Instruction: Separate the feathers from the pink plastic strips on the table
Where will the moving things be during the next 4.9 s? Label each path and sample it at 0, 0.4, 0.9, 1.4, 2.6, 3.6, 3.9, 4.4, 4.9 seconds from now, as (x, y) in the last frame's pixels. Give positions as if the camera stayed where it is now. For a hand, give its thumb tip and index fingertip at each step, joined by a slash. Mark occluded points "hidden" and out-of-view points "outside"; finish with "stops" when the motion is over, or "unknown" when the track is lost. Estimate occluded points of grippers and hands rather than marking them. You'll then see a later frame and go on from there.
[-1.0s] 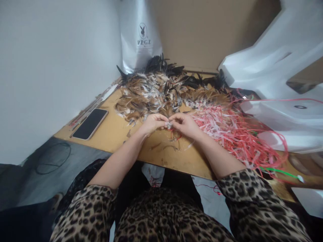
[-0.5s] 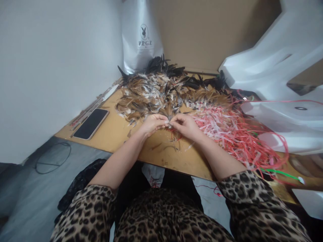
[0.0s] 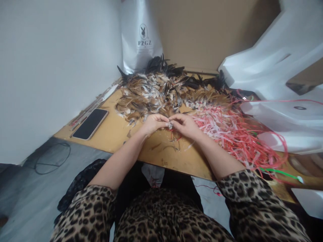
right hand: (172, 122)/(168, 121) (173, 122)/(170, 123) (171, 124)/(170, 125) (172, 124)/(171, 124) (174, 120)/(173, 121) (171, 119)/(171, 121) (170, 119)/(171, 121) (173, 118)/(176, 124) (175, 119)/(174, 120)

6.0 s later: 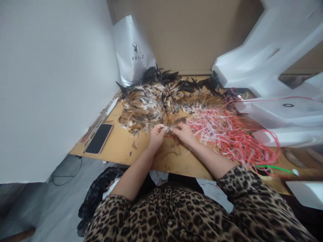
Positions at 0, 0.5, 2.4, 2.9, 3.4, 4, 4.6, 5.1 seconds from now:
bunch of brown and white feathers: (170, 124) (172, 124) (201, 98) (198, 98) hidden hidden hidden hidden
left hand: (168, 128)/(166, 130) (172, 131)/(168, 130) (174, 133)/(174, 133) (175, 135)/(174, 134) (174, 134)/(174, 134) (174, 133)/(173, 133) (161, 125)/(162, 125) (151, 122)/(152, 122)
right hand: (169, 129)/(171, 130) (170, 128)/(172, 129) (194, 101)/(196, 104) (194, 106)/(194, 106) (196, 104)/(195, 106) (191, 103)/(188, 103) (191, 103)/(189, 102) (168, 118)/(167, 119)

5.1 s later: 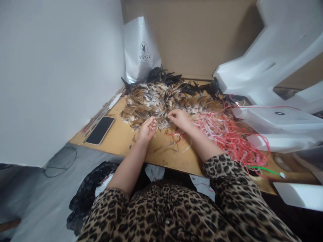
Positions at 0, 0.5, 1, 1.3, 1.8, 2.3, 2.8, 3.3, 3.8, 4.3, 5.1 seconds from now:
bunch of brown and white feathers: hidden (162, 118) (161, 118) (162, 121) (163, 121) (160, 117) (161, 117) (151, 114) (152, 115) (155, 115) (158, 117)
right hand: (170, 116)/(168, 117) (162, 120)/(162, 121) (167, 116)/(165, 115) (166, 117)/(164, 116) (166, 117)/(163, 117) (162, 118)/(162, 119) (160, 119)/(162, 121) (166, 118)/(164, 119) (159, 118)/(159, 118) (161, 115)/(163, 117) (159, 118)/(162, 120)

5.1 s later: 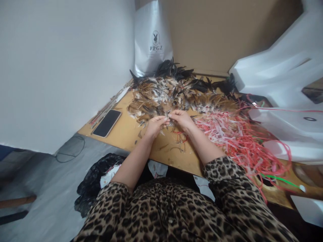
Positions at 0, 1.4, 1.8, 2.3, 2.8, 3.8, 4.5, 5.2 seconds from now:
bunch of brown and white feathers: (167, 114) (159, 111) (164, 113) (165, 113) (165, 113) (159, 111) (165, 113) (167, 114)
left hand: (168, 119)/(168, 118) (161, 115)/(160, 115) (166, 118)/(166, 118) (167, 118)/(167, 118) (167, 119)/(166, 118) (161, 115)/(160, 115) (166, 118)/(167, 118) (168, 119)/(169, 120)

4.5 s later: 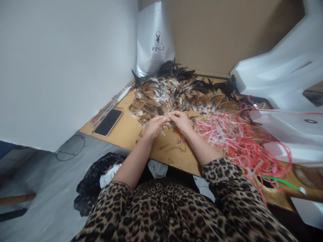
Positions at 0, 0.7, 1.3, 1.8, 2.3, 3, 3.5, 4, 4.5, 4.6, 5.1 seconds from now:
bunch of brown and white feathers: (167, 113) (168, 114) (167, 114) (158, 110) (160, 110) (166, 113) (167, 114) (154, 109) (155, 109) (155, 109) (161, 111)
left hand: (167, 118)/(168, 118) (169, 119)/(170, 120) (169, 119)/(169, 121) (160, 113)/(161, 113) (161, 114)/(162, 113) (167, 118)/(168, 118) (170, 119)/(170, 121) (157, 111)/(158, 112) (157, 111)/(158, 112) (157, 111)/(158, 112) (162, 115)/(163, 115)
right hand: (169, 115)/(169, 116) (168, 116)/(169, 118) (168, 116)/(170, 117) (171, 116)/(170, 116) (171, 119)/(171, 120) (168, 115)/(169, 116) (167, 115)/(169, 117) (166, 119)/(165, 119) (162, 123)/(161, 122) (164, 123)/(163, 123) (171, 116)/(169, 116)

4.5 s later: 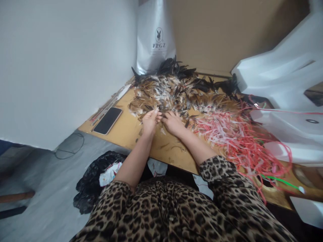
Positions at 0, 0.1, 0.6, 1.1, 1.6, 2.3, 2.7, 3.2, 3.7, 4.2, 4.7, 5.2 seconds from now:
bunch of brown and white feathers: (156, 108) (156, 107) (162, 109) (166, 113) (166, 112) (165, 112) (167, 112) (161, 109) (156, 107) (163, 110) (167, 112) (161, 109)
left hand: (158, 110)/(159, 111) (158, 110)/(159, 111) (163, 113)/(163, 114) (166, 117)/(168, 117) (166, 118)/(168, 117) (165, 118)/(166, 117) (168, 118)/(169, 118) (164, 114)/(164, 114) (160, 111)/(160, 112) (163, 114)/(164, 114) (167, 117)/(169, 116) (163, 113)/(163, 114)
right hand: (163, 122)/(161, 121) (164, 121)/(163, 122) (172, 115)/(170, 115) (170, 117)/(169, 117) (170, 116)/(168, 116) (169, 116)/(168, 117) (169, 114)/(171, 116) (168, 116)/(168, 118) (166, 133)/(167, 131) (171, 114)/(171, 116) (168, 114)/(168, 114) (168, 117)/(167, 118)

